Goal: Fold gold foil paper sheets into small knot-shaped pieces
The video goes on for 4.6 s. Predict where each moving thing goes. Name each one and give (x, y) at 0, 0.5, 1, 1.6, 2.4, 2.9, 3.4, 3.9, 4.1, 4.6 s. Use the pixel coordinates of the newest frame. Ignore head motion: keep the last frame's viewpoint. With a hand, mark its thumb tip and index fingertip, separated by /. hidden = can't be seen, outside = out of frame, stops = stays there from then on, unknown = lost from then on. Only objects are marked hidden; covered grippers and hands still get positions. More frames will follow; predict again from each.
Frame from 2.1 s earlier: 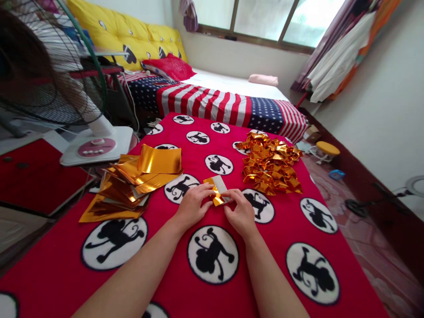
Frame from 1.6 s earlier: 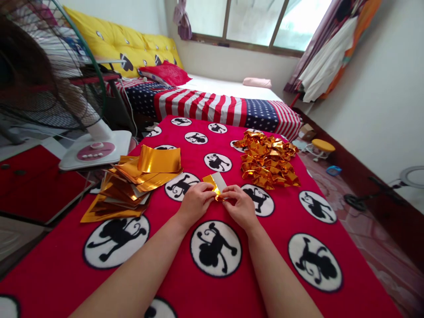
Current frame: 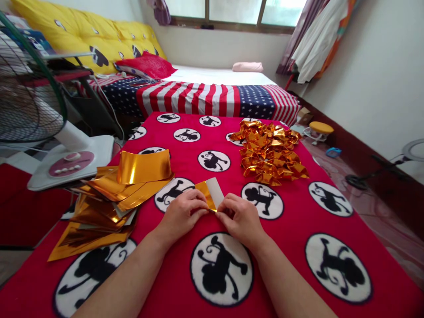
left hand: (207, 208)/(209, 211) (207, 205)/(207, 209) (208, 203)/(206, 208) (209, 202)/(204, 207) (209, 204)/(204, 207) (202, 203)/(202, 205) (211, 206)/(216, 209) stops
right hand: (219, 212)/(220, 215) (220, 212)/(220, 216) (220, 210)/(221, 215) (219, 211)/(222, 216) (219, 211)/(214, 205) (219, 210)/(214, 205) (221, 211)/(214, 205) (221, 210)/(218, 207) (221, 211)/(218, 210) (222, 212)/(218, 211)

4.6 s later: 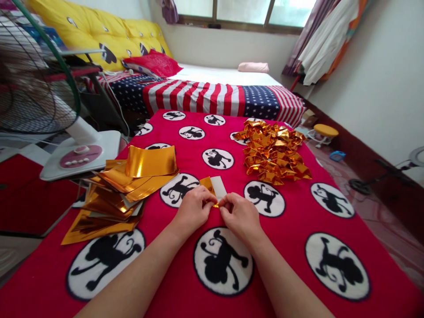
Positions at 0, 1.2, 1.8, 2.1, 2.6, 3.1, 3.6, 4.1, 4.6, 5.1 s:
gold foil sheet with white backing: (214, 190) (217, 189) (218, 188) (221, 188) stops
right hand: (225, 207)/(221, 206) (232, 200)/(227, 189) (227, 197)/(220, 201) (225, 202)/(218, 207) (223, 201)/(220, 202) (224, 198)/(222, 199) (226, 199)/(222, 197) (226, 199)/(222, 197) (234, 195)/(232, 194) (232, 197)/(232, 194)

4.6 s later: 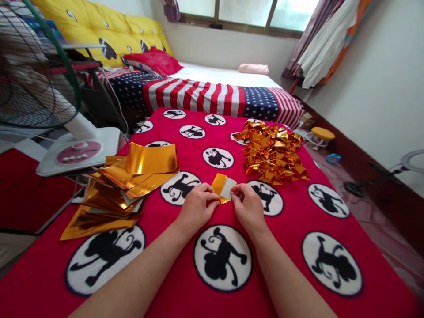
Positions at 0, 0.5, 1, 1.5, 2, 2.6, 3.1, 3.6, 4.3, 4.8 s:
left hand: (218, 200)/(223, 201) (218, 201)/(223, 201) (218, 200)/(222, 200) (216, 201)/(220, 202) (218, 206)/(222, 209) (218, 209)/(218, 213) (216, 207)/(220, 201) (217, 209)/(218, 204) (216, 203)/(215, 206) (219, 210)/(217, 205)
right hand: (234, 194)/(232, 193) (232, 196)/(232, 193) (229, 198)/(228, 197) (224, 198)/(222, 198) (223, 198)/(223, 200) (223, 195)/(225, 198) stops

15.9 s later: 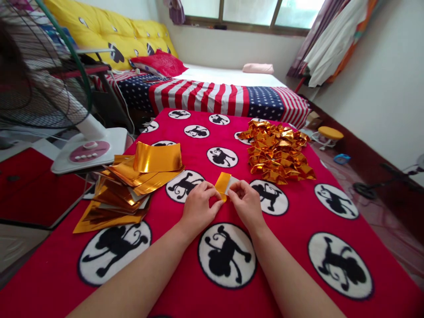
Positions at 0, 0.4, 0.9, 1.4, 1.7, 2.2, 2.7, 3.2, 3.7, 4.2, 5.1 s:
gold foil sheet with white backing: (225, 186) (225, 186) (224, 184) (224, 187) (225, 187) (225, 188) (226, 187) (226, 192) (223, 192) (221, 196) (222, 191)
left hand: (222, 200)/(221, 201) (220, 200)/(222, 195) (220, 199)/(224, 198) (215, 196)/(223, 197) (215, 196)/(223, 197) (219, 197)/(219, 198) (221, 198)/(219, 197) (215, 196)/(220, 197) (211, 180)/(219, 182) (226, 189)/(227, 186) (220, 206)/(226, 204)
right hand: (230, 190)/(230, 193) (230, 191)/(230, 193) (225, 192)/(218, 184) (235, 188)/(223, 180) (234, 192)/(228, 180) (227, 195)/(226, 183) (230, 189)/(229, 174) (233, 182)/(232, 176) (235, 196)/(235, 193) (237, 203)/(232, 198) (228, 202)/(224, 205)

